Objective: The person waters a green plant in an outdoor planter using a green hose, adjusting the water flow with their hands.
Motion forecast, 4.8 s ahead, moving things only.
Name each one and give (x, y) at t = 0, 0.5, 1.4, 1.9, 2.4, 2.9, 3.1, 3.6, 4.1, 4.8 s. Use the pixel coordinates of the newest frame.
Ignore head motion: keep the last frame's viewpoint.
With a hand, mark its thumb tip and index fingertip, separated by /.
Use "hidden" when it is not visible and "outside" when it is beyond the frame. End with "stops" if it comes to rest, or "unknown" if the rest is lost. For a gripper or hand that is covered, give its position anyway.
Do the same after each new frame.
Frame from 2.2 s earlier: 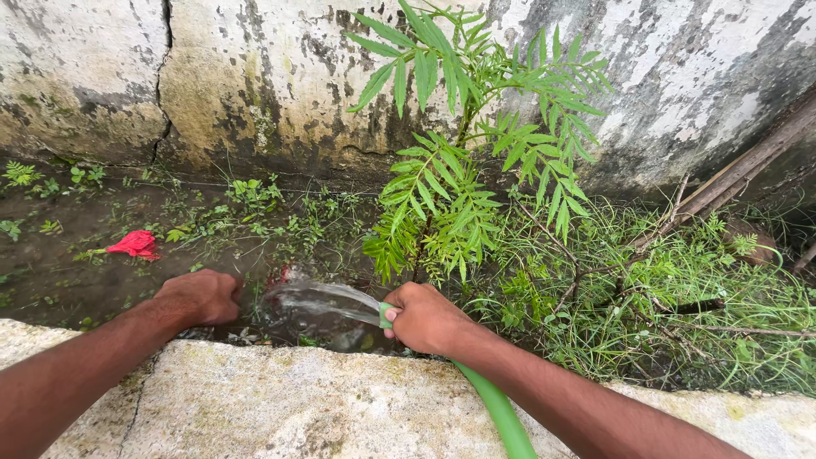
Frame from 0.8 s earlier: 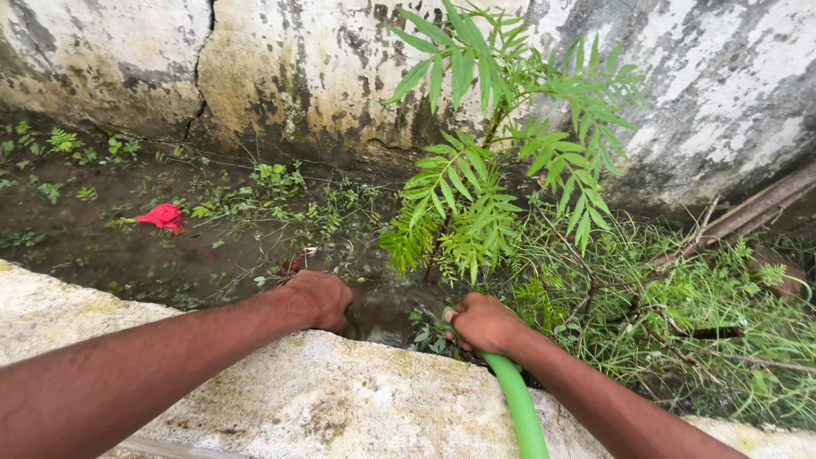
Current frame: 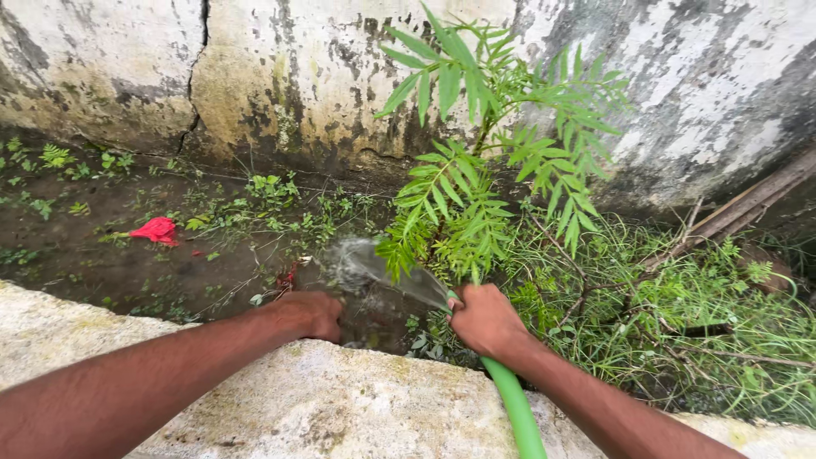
green garden hose: (513, 397) (510, 396) (512, 401) (514, 406) (514, 405) (507, 397) (499, 393) (498, 395) (494, 408) (489, 411)
left hand: (337, 337)/(333, 318) (332, 342)/(332, 335) (335, 341)/(342, 334) (334, 342)/(342, 334) (338, 344)/(344, 337) (379, 323)/(385, 325) (421, 300)/(434, 301) (417, 325)/(430, 306) (410, 319)/(411, 310) (403, 323)/(412, 306)
right hand: (454, 302)/(460, 313) (458, 305)/(459, 307) (452, 304)/(454, 313) (442, 336)/(450, 346) (443, 337)/(452, 347) (437, 304)/(441, 323) (445, 297)/(448, 313) (452, 309)/(457, 311) (404, 293)/(395, 279) (383, 286)/(385, 289)

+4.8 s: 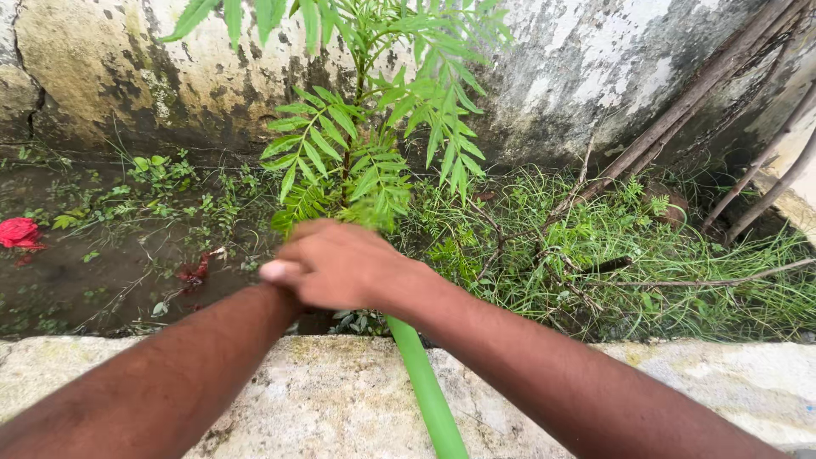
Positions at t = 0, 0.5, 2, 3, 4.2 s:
left hand: (328, 307)/(339, 288) (284, 289)/(296, 274) (250, 323)/(258, 311) (257, 323)/(262, 315) (264, 328)/(274, 313)
right hand: (268, 271)/(280, 274) (356, 285)/(365, 280) (355, 285)/(356, 307) (351, 293)/(352, 314) (356, 279)/(352, 296)

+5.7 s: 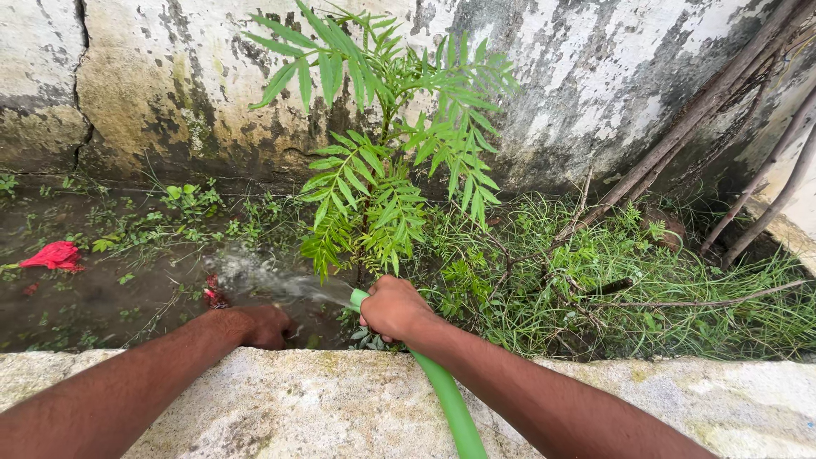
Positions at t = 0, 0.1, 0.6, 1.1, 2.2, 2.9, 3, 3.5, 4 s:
left hand: (286, 351)/(289, 341) (287, 352)/(289, 340) (288, 347)/(295, 340) (289, 342)/(295, 339) (287, 317)/(282, 328) (299, 308)/(298, 313) (298, 304)/(300, 311) (298, 298)/(299, 312) (276, 315)/(281, 318)
right hand: (369, 304)/(365, 321) (369, 305)/(366, 322) (367, 305)/(364, 322) (367, 305)/(364, 320) (355, 304)/(351, 310) (342, 313)/(345, 334) (342, 308)/(344, 331) (339, 307)/(340, 329) (358, 293)/(357, 316)

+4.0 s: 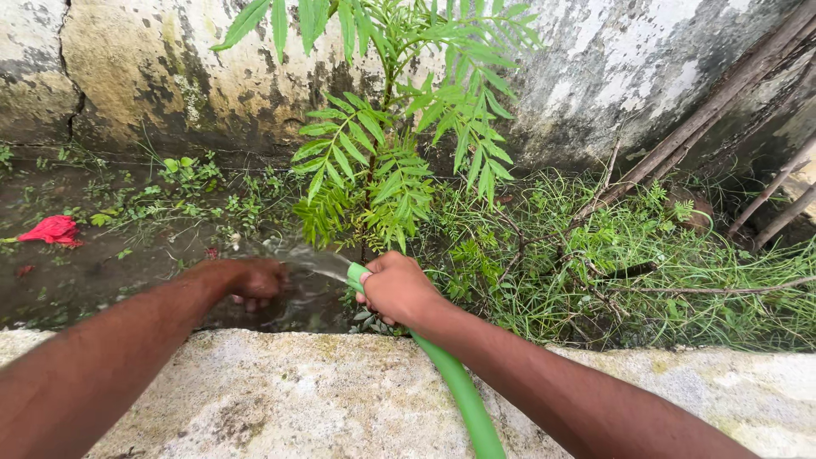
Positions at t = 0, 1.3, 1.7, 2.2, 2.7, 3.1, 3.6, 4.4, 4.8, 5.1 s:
green garden hose: (459, 380) (463, 375) (459, 371) (456, 367) (459, 373) (456, 365) (456, 364) (459, 370) stops
left hand: (278, 291)/(284, 294) (287, 330)/(280, 324) stops
right hand: (361, 272)/(360, 296) (371, 278)/(371, 280) (367, 273)/(366, 294) (344, 282)/(363, 294) (340, 266)/(363, 296) (369, 276)/(365, 298) (377, 285)/(373, 296) (367, 290)/(375, 308) (360, 284)/(372, 303) (366, 283)/(369, 302)

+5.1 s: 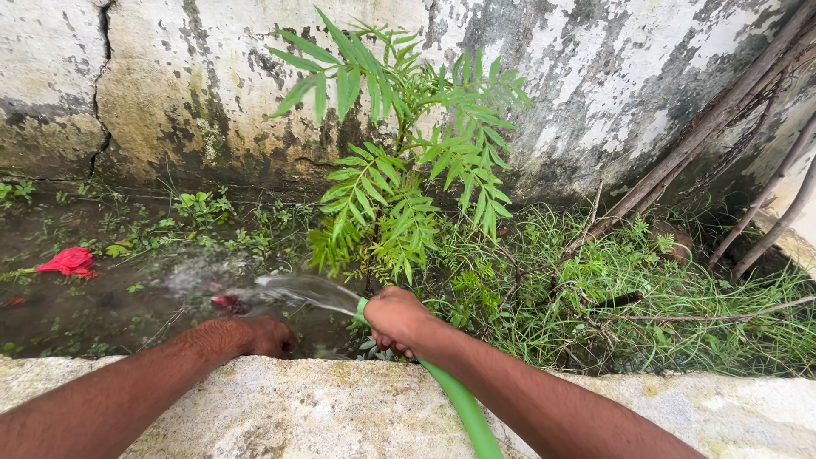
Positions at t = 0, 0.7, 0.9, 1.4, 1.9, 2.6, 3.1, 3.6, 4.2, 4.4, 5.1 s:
green garden hose: (459, 397) (465, 397) (461, 396) (459, 392) (461, 391) (460, 389) (458, 383) (451, 375) (451, 380) stops

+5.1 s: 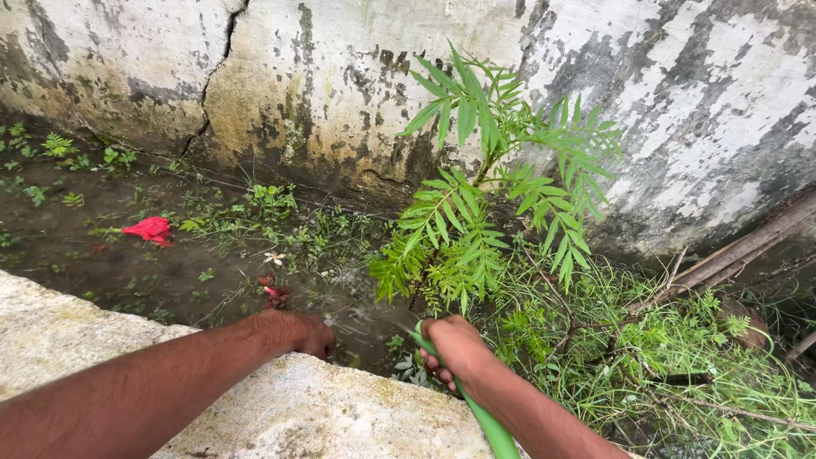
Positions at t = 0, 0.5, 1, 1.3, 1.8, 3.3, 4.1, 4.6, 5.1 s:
green garden hose: (488, 422) (481, 414) (482, 416) (485, 419) (488, 424) (484, 424) (490, 437) (506, 447) (514, 454)
right hand: (424, 329)/(427, 349) (422, 334)/(426, 357) (420, 338)/(423, 360) (420, 340)/(422, 362) (421, 338)/(420, 354) (426, 320)/(421, 337) (428, 347)/(424, 354) (440, 354)/(444, 357) (445, 355)/(449, 362)

